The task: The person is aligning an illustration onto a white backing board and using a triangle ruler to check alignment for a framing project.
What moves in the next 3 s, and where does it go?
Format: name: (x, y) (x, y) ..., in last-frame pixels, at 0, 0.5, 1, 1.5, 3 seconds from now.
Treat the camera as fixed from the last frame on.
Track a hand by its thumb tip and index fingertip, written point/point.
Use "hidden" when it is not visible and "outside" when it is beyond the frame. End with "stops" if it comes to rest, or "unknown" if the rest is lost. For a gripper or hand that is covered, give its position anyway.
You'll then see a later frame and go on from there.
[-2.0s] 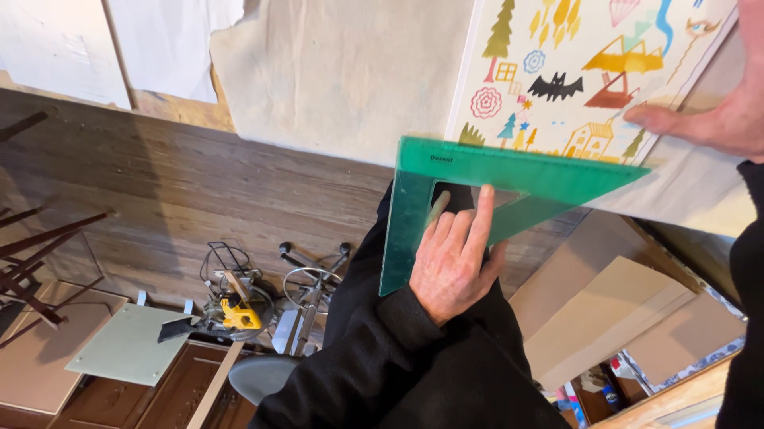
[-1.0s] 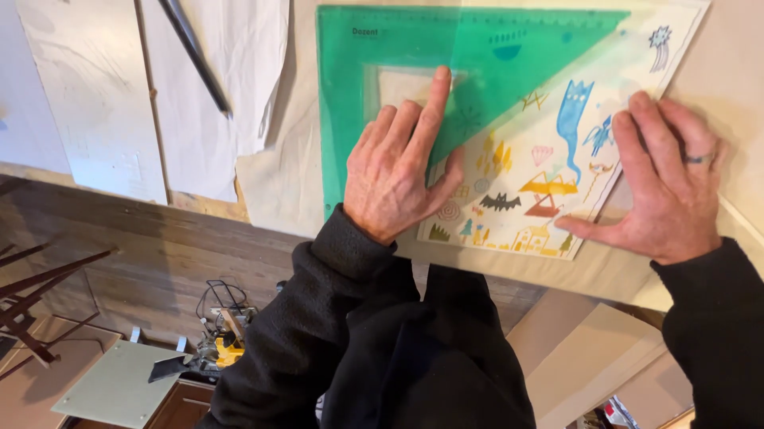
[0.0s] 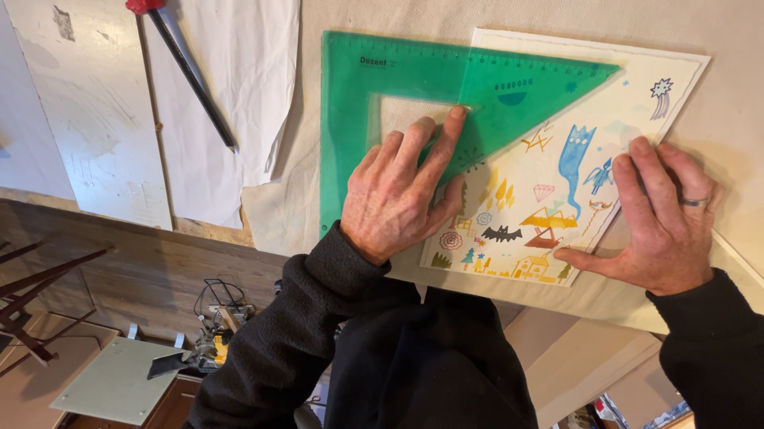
green transparent triangle ruler: (427, 112) (429, 112) (413, 129) (402, 290) (421, 296)
left hand: (450, 172)/(458, 107) (450, 171)/(457, 110) (445, 190)/(444, 135) (424, 324)/(425, 293) (435, 325)/(444, 300)
right hand: (555, 243)/(616, 159) (556, 242)/(616, 158) (554, 245)/(621, 157) (558, 242)/(623, 160) (570, 242)/(604, 156)

